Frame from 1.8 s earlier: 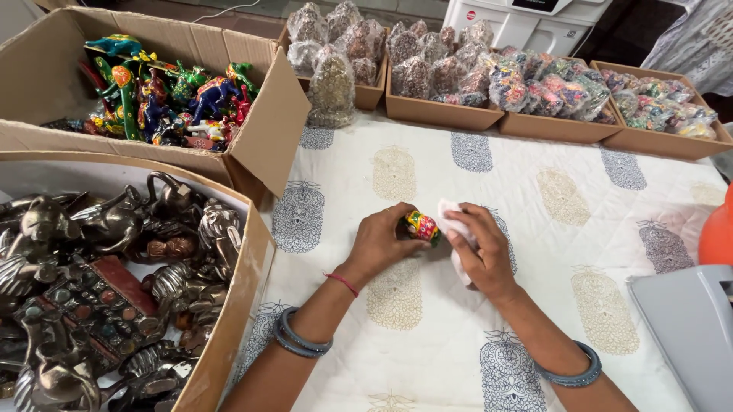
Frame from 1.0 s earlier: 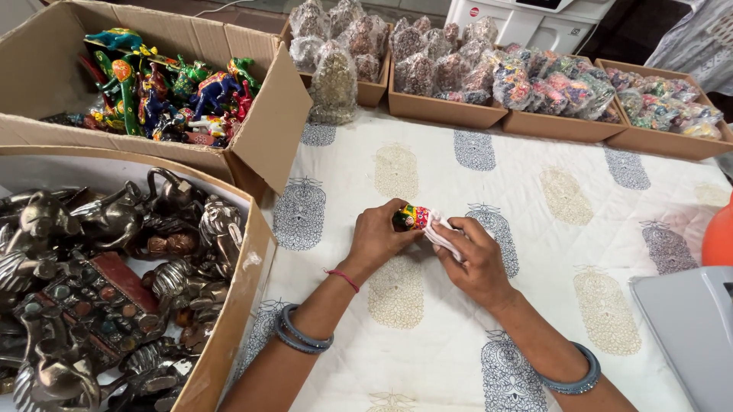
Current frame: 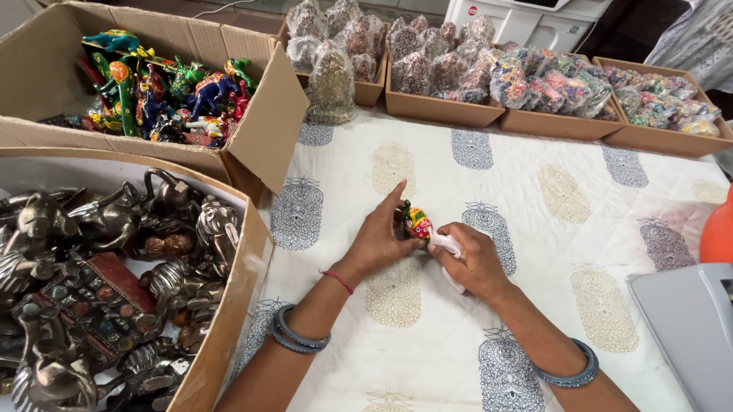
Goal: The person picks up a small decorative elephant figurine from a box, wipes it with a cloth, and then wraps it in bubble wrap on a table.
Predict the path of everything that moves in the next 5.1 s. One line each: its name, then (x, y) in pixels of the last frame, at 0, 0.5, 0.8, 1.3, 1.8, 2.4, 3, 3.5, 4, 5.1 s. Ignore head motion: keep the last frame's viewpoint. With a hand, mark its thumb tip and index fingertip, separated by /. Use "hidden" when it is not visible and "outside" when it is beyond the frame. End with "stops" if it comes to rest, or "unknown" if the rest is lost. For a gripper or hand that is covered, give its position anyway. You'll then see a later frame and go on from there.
small painted green elephant figurine: (418, 223) (428, 236) (427, 236) (425, 235) (420, 232) (414, 231) (419, 232) (419, 232) (415, 235) (414, 220)
white wiping cloth: (447, 247) (442, 235) (446, 241) (445, 251) (440, 244) (434, 235) (442, 269) (452, 235) (433, 229) (436, 237)
left hand: (422, 247)/(404, 180) (431, 267)/(424, 199) (432, 264)/(424, 199) (430, 265)/(427, 209) (425, 261)/(420, 207) (421, 260)/(418, 203) (422, 262)/(418, 208) (427, 261)/(414, 209) (410, 239)/(408, 216) (407, 219)/(404, 196)
right hand: (433, 248)/(439, 236) (439, 234)/(433, 212) (447, 226)/(439, 216) (443, 234)/(440, 228) (433, 254)/(440, 247) (434, 242)/(426, 222) (433, 248)/(432, 241) (450, 237)/(444, 225) (433, 244)/(424, 222) (433, 256)/(424, 237)

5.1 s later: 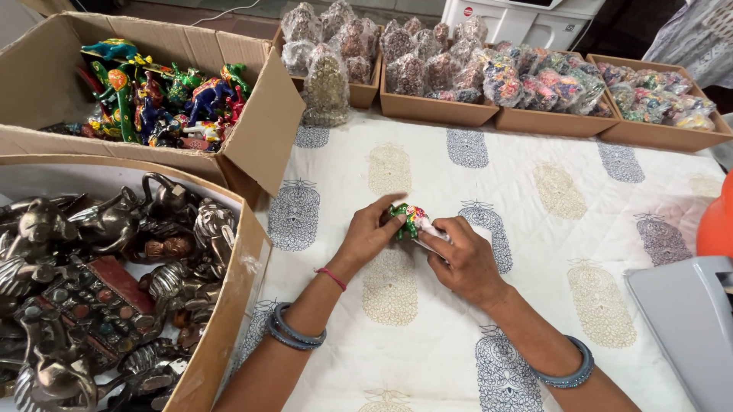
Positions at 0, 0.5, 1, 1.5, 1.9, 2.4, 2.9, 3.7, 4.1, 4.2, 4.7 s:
white wiping cloth: (432, 236) (432, 240) (433, 231) (453, 237) (448, 235) (422, 246) (442, 227) (447, 228) (446, 240) (449, 242) (442, 237)
left hand: (403, 219)/(400, 196) (405, 214)/(396, 204) (415, 221)/(391, 223) (419, 235)/(408, 212) (405, 216)/(395, 209) (415, 227)/(402, 208) (418, 235)/(413, 211) (407, 215)/(409, 210) (407, 216)/(411, 212) (413, 219)/(412, 210) (406, 214)/(399, 206)
right hand: (430, 255)/(421, 236) (439, 252)/(431, 240) (423, 252)/(422, 218) (437, 231)/(437, 214) (434, 235)/(436, 213) (428, 260)/(419, 240) (433, 250)/(431, 211) (441, 236)/(441, 209) (441, 244)/(437, 223) (443, 241)/(439, 224) (439, 245)/(432, 227)

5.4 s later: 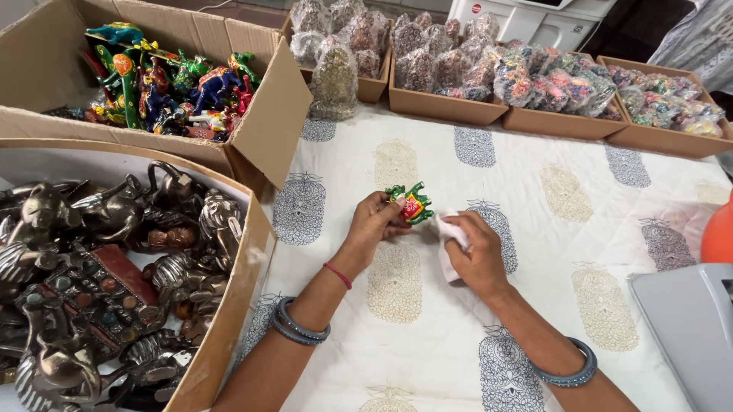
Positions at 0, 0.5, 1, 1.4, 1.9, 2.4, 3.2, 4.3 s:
small painted green elephant figurine: (411, 205) (413, 209) (413, 208) (424, 219) (422, 212) (421, 216) (426, 209) (430, 221)
white wiping cloth: (451, 238) (441, 231) (456, 226) (453, 232) (461, 233) (451, 244) (464, 241) (469, 219)
left hand: (403, 199)/(402, 203) (410, 207)/(400, 204) (407, 202)/(399, 204) (412, 205)/(412, 215) (422, 223)/(413, 206) (424, 226)/(413, 209) (412, 211)/(416, 198) (418, 231)/(423, 208)
right hand: (449, 241)/(444, 221) (439, 249)/(429, 221) (448, 241)/(443, 219) (437, 237)/(444, 218) (453, 220)/(460, 210) (444, 234)/(444, 219) (463, 224)/(463, 209) (459, 228)/(462, 200)

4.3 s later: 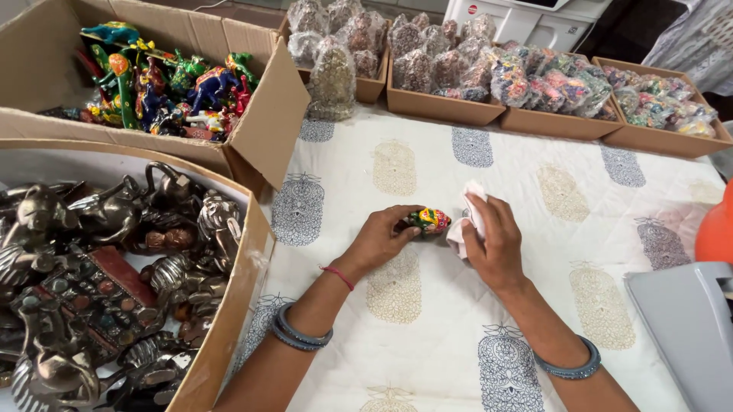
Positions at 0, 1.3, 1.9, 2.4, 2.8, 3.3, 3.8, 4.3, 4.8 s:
small painted green elephant figurine: (429, 221) (422, 215) (419, 216) (417, 210) (426, 216) (413, 222) (424, 215) (424, 222) (421, 226)
white wiping cloth: (468, 219) (446, 234) (441, 221) (439, 227) (461, 222) (434, 227) (433, 237) (446, 226) (450, 234)
left hand: (418, 231)/(422, 208) (414, 221)/(409, 217) (415, 221)/(408, 214) (411, 215)/(403, 221) (418, 228)/(415, 208) (411, 233)/(416, 205) (411, 233)/(418, 203) (422, 241)/(424, 204) (424, 244)/(420, 202)
right hand: (459, 227)/(461, 200) (436, 246)/(444, 227) (429, 250)/(437, 202) (430, 252)/(432, 219) (451, 234)/(452, 209) (430, 248)/(419, 217) (431, 253)/(421, 229) (431, 243)/(436, 215) (443, 233)/(443, 219)

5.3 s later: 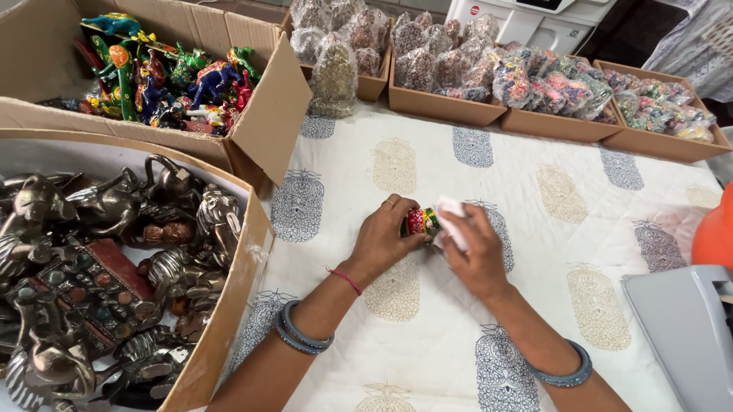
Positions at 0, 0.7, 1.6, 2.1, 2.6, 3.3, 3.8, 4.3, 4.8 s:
white wiping cloth: (451, 223) (451, 235) (453, 245) (455, 232) (444, 229) (445, 234) (449, 235) (442, 232) (442, 233)
right hand: (448, 233)/(448, 210) (442, 242)/(443, 228) (448, 238)/(447, 227) (446, 233)/(450, 219) (434, 243)/(434, 214) (437, 240)/(433, 219) (442, 233)/(441, 205) (433, 241)/(441, 215) (433, 244)/(444, 212)

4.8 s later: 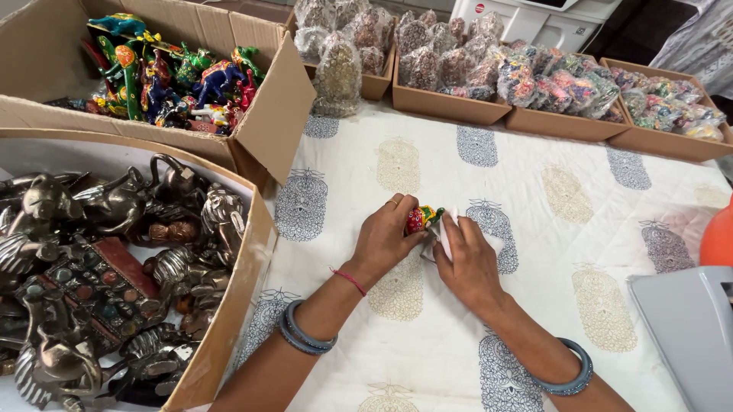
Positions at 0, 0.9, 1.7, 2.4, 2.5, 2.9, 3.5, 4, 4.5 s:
white wiping cloth: (446, 235) (451, 237) (448, 236) (451, 233) (451, 234) (453, 234) (455, 230) (456, 232) (462, 228)
right hand: (437, 245)/(448, 213) (446, 227)/(447, 210) (443, 230)/(445, 216) (442, 234)/(446, 219) (444, 234)/(445, 220) (447, 230)/(447, 219) (445, 234)/(448, 219) (444, 235)/(447, 220) (457, 226)/(460, 212)

